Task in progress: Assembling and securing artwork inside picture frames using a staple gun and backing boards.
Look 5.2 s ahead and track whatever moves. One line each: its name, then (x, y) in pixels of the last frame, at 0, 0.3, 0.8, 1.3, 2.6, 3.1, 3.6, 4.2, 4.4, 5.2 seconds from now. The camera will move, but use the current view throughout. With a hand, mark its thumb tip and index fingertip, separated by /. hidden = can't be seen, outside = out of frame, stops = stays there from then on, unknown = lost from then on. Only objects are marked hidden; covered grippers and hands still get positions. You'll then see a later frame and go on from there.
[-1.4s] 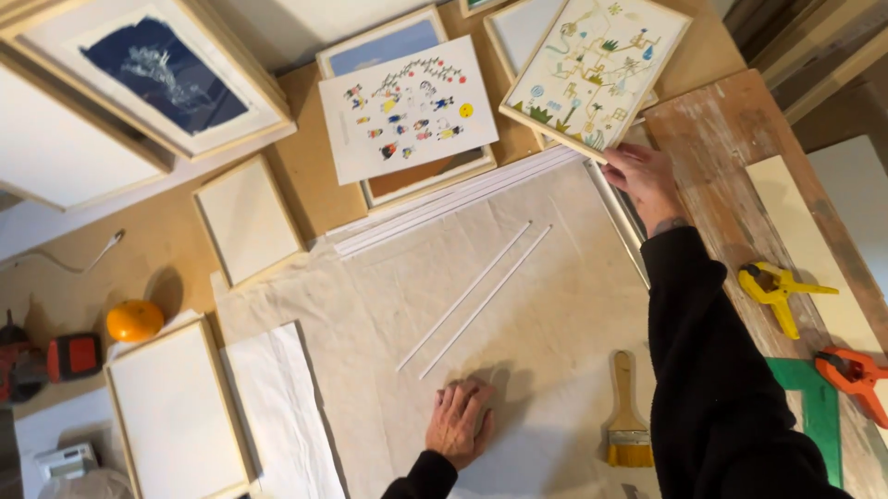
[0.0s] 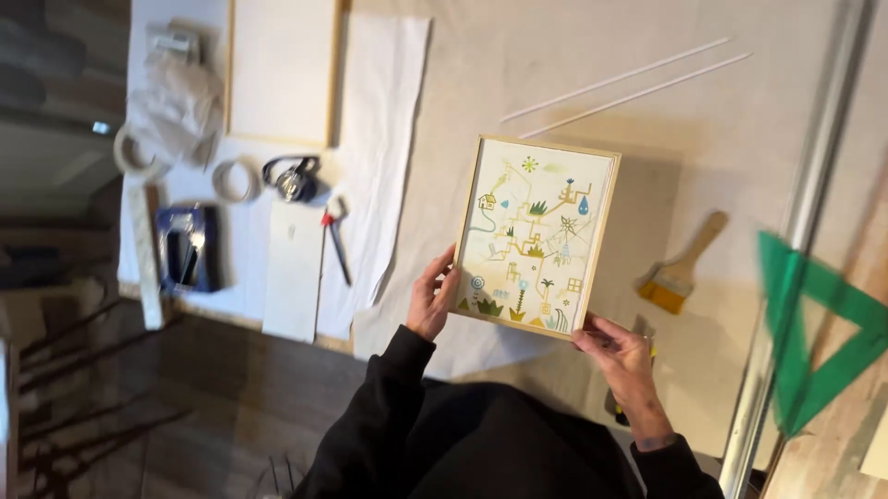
wooden picture frame with green and yellow illustration: (531, 237) (508, 267) stops
left hand: (459, 270)/(458, 245) (443, 303)/(439, 279) (439, 303)/(435, 282) (437, 303)/(434, 283) (469, 345)/(462, 305) (470, 345)/(461, 305) (470, 346)/(460, 304) (470, 345)/(459, 303) (469, 345)/(459, 302) (459, 281)/(445, 242)
right hand: (576, 338)/(585, 315) (554, 358)/(562, 340) (538, 358)/(556, 338) (527, 362)/(549, 336) (561, 228)/(565, 209) (570, 223)/(567, 213) stops

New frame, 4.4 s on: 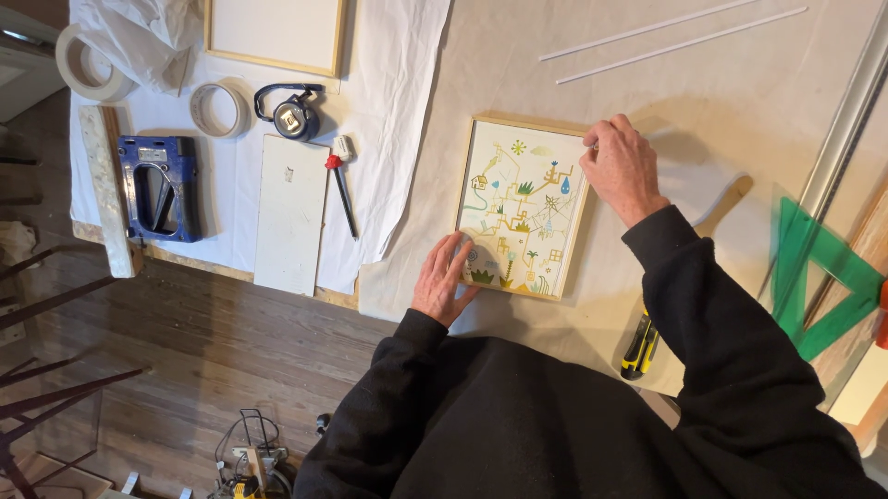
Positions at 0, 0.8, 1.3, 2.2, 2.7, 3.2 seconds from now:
left hand: (481, 287)/(473, 243) (471, 221)/(458, 177) (478, 182)/(471, 138) (475, 147)/(485, 133) (474, 143)/(483, 134) (474, 128)/(475, 127)

